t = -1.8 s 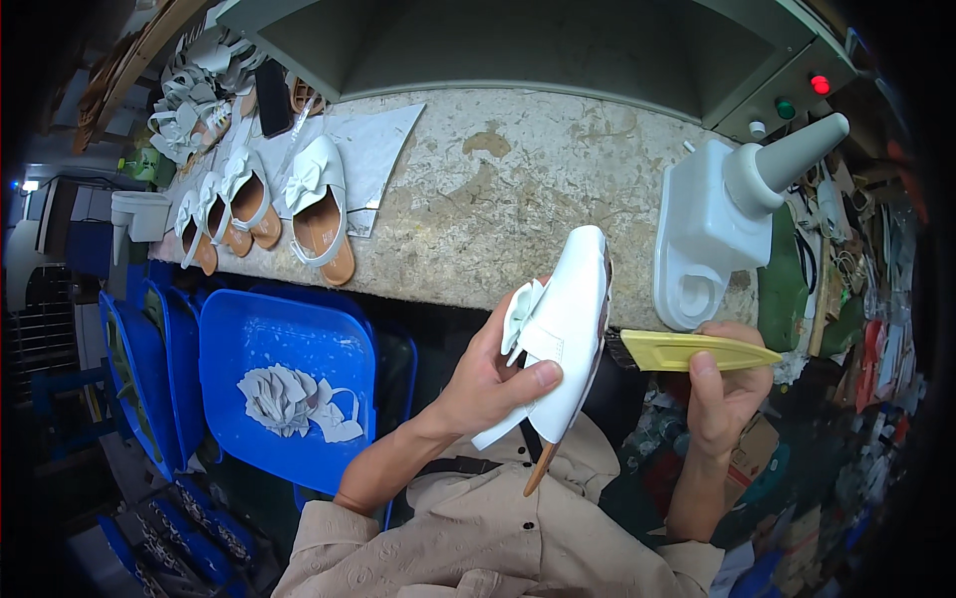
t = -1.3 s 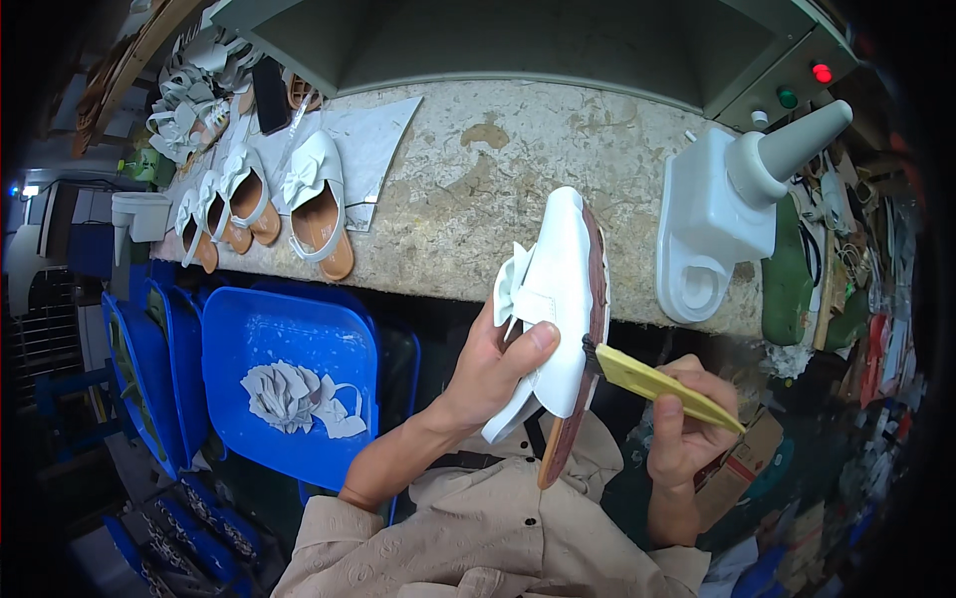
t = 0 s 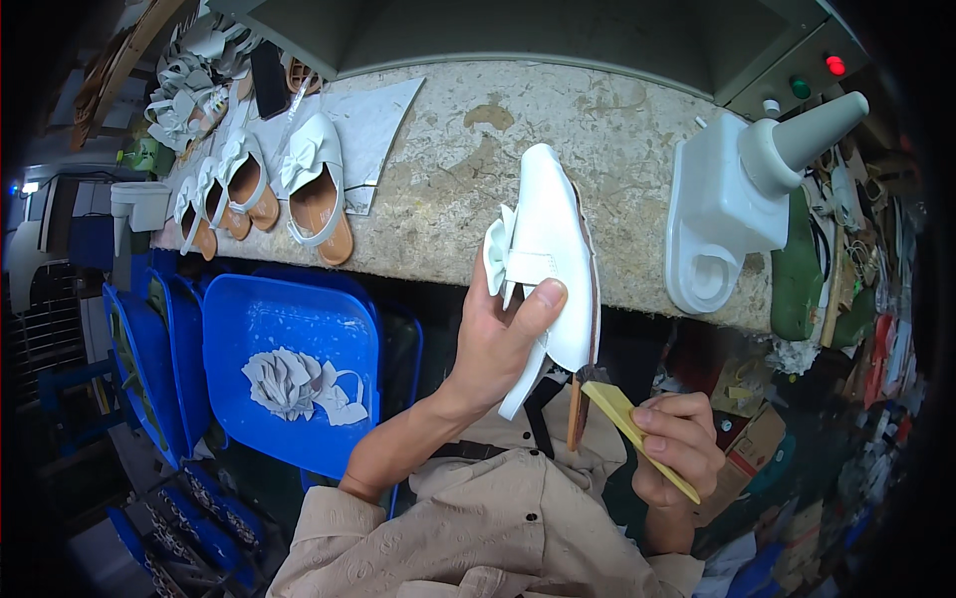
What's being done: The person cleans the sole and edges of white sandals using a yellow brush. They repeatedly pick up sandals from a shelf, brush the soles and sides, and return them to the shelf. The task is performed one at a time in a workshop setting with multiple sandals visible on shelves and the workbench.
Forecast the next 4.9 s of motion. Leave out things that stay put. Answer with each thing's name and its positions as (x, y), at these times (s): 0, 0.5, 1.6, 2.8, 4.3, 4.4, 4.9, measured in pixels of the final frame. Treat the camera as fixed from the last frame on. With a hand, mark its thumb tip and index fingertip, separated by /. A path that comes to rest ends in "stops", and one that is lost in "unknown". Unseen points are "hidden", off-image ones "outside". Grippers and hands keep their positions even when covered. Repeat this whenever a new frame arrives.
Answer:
white sandal with bow: (550, 274) (546, 264) (577, 276) (544, 229) (565, 218) (565, 221) (568, 240)
yellow brush: (638, 432) (649, 437) (677, 386) (665, 377) (684, 390) (694, 374) (687, 348)
left hand: (556, 284)/(528, 234) (560, 282)/(520, 215) (590, 319)/(540, 196) (567, 233)/(517, 176) (566, 191)/(562, 189) (569, 198)/(563, 190) (573, 230)/(557, 190)
right hand: (625, 441)/(649, 433) (641, 448)/(657, 440) (672, 390)/(687, 363) (666, 390)/(689, 364) (683, 398)/(690, 382) (690, 385)/(704, 358) (694, 345)/(702, 310)

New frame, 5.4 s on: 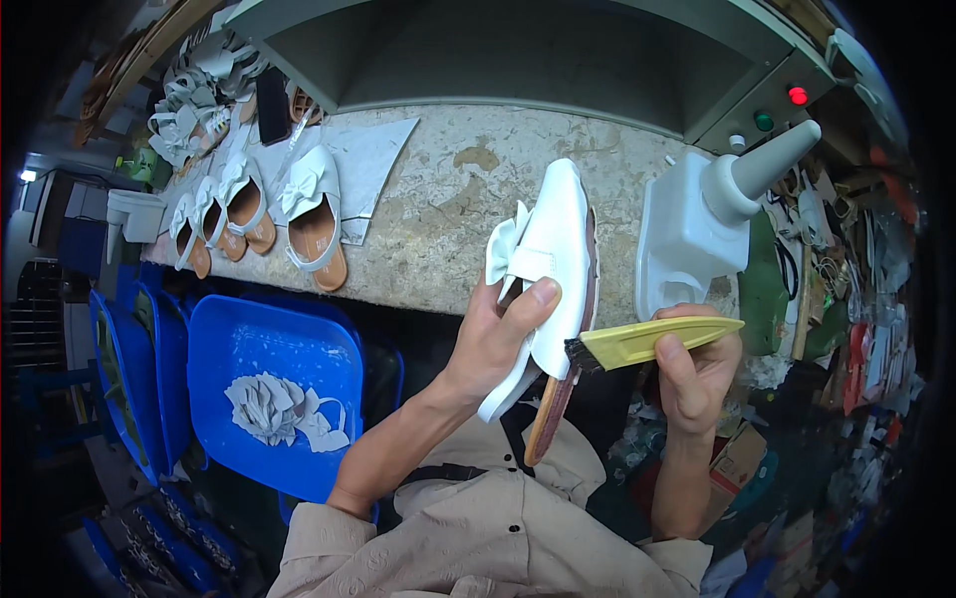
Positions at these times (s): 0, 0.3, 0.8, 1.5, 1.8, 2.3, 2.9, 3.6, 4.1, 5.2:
white sandal with bow: (550, 284) (553, 292) (557, 305) (541, 306) (535, 305) (534, 303) (534, 304) (529, 311) (508, 313) (317, 157)
yellow brush: (654, 339) (666, 316) (689, 280) (628, 333) (660, 301) (633, 333) (660, 307) (640, 312) (657, 337) hidden
left hand: (553, 285)/(545, 244) (553, 304)/(549, 249) (557, 335)/(550, 258) (531, 331)/(537, 240) (534, 348)/(526, 253) (536, 340)/(523, 250) (540, 357)/(518, 253) (530, 378)/(503, 274) (512, 384)/(483, 274) (328, 218)/(307, 164)
right hand: (663, 342)/(662, 311) (675, 315)/(672, 285) (692, 288)/(704, 259) (629, 337)/(649, 315) (664, 306)/(662, 272) (632, 329)/(649, 300) (649, 302)/(667, 276) (639, 316)/(656, 287) (644, 337)/(668, 308) unknown

